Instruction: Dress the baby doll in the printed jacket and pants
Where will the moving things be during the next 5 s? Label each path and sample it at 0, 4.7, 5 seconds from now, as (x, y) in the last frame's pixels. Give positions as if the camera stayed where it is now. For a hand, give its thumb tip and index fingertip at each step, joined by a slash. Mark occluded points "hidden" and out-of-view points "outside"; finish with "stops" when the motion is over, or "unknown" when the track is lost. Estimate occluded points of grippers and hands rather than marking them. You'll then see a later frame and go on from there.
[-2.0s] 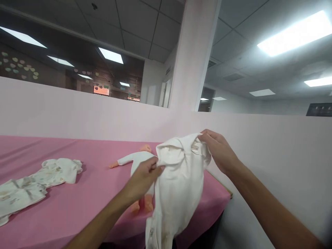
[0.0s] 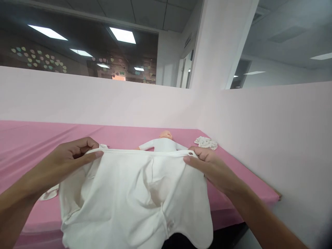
white printed baby jacket: (139, 197) (141, 164) (140, 162)
baby doll with white cloth body: (165, 145) (167, 157) (167, 156)
left hand: (101, 151)/(97, 154) (135, 144)/(134, 146) (133, 139)/(133, 139)
right hand: (185, 155)/(186, 165) (174, 144)/(175, 148) (153, 148)/(152, 144)

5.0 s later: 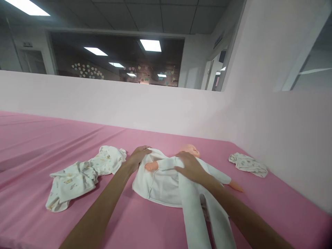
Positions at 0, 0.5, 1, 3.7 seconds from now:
white printed baby jacket: (160, 183) (161, 183) (167, 191) (207, 192)
baby doll with white cloth body: (196, 181) (198, 180) (196, 184) (200, 193)
left hand: (154, 151)/(154, 151) (162, 144)/(161, 143) (178, 172)/(184, 162) (218, 177)/(215, 172)
right hand: (177, 166)/(175, 159) (164, 165)/(163, 159) (176, 155)/(174, 155) (200, 224)/(199, 205)

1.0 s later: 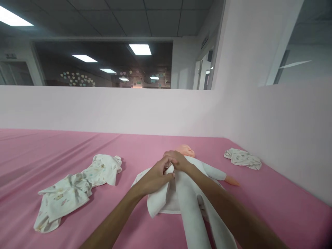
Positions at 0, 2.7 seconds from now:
white printed baby jacket: (163, 195) (204, 191)
baby doll with white cloth body: (192, 184) (196, 193)
left hand: (172, 175)/(177, 163) (214, 175)/(210, 169)
right hand: (171, 156)/(169, 157) (199, 224)/(196, 205)

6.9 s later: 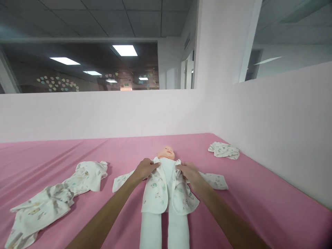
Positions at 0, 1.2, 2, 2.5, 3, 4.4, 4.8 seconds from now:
left hand: (160, 162)/(153, 167) (160, 157)/(161, 158) (161, 158)/(162, 160) (161, 159)/(164, 160) (163, 156)/(163, 160) (162, 167)/(163, 171) (160, 170)/(164, 173)
right hand: (177, 165)/(182, 169) (170, 154)/(169, 153) (168, 155)/(165, 153) (164, 159)/(160, 157) (166, 162)/(162, 155) (172, 164)/(168, 164) (169, 167)/(163, 163)

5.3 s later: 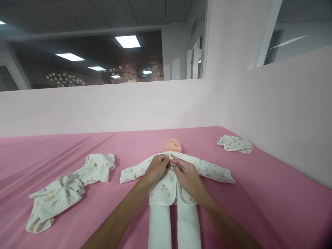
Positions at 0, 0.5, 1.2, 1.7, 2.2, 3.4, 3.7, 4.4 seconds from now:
white printed baby jacket: (172, 178) (171, 178) (175, 177) (175, 169) (174, 169) (169, 171) (170, 170) (172, 173)
left hand: (170, 158)/(168, 165) (172, 155)/(169, 164) (173, 162)/(171, 167) (165, 172)/(171, 173) (171, 175)/(170, 183) (169, 175)/(166, 182) (171, 172)/(168, 180) (160, 205)/(165, 192)
right hand: (176, 165)/(169, 161) (174, 166)/(174, 153) (180, 170)/(180, 165) (187, 173)/(185, 175) (186, 178)/(182, 177) (175, 186)/(167, 178) (177, 184)/(172, 172) (198, 199)/(196, 205)

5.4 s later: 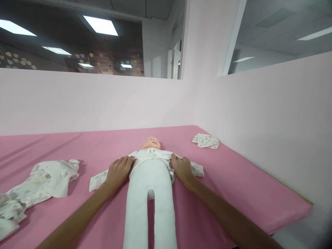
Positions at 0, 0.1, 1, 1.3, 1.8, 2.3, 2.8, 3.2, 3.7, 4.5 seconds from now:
white printed baby pants: (206, 141) (206, 141) (206, 141) (206, 141) (206, 141) (206, 141) (206, 140) (182, 144) hidden hidden
left hand: (131, 162)/(131, 161) (131, 161)/(131, 158) (121, 178)/(127, 178) (119, 171)/(130, 167) (123, 174)/(127, 168) (129, 170)/(131, 174) (133, 165)/(134, 170) (141, 166)/(142, 164) unknown
right hand: (175, 161)/(173, 161) (175, 159)/(173, 159) (173, 167)/(171, 168) (174, 163)/(171, 162) (186, 156)/(185, 154) (202, 145)/(202, 141) (201, 139)/(202, 140) (191, 132)/(193, 141) unknown

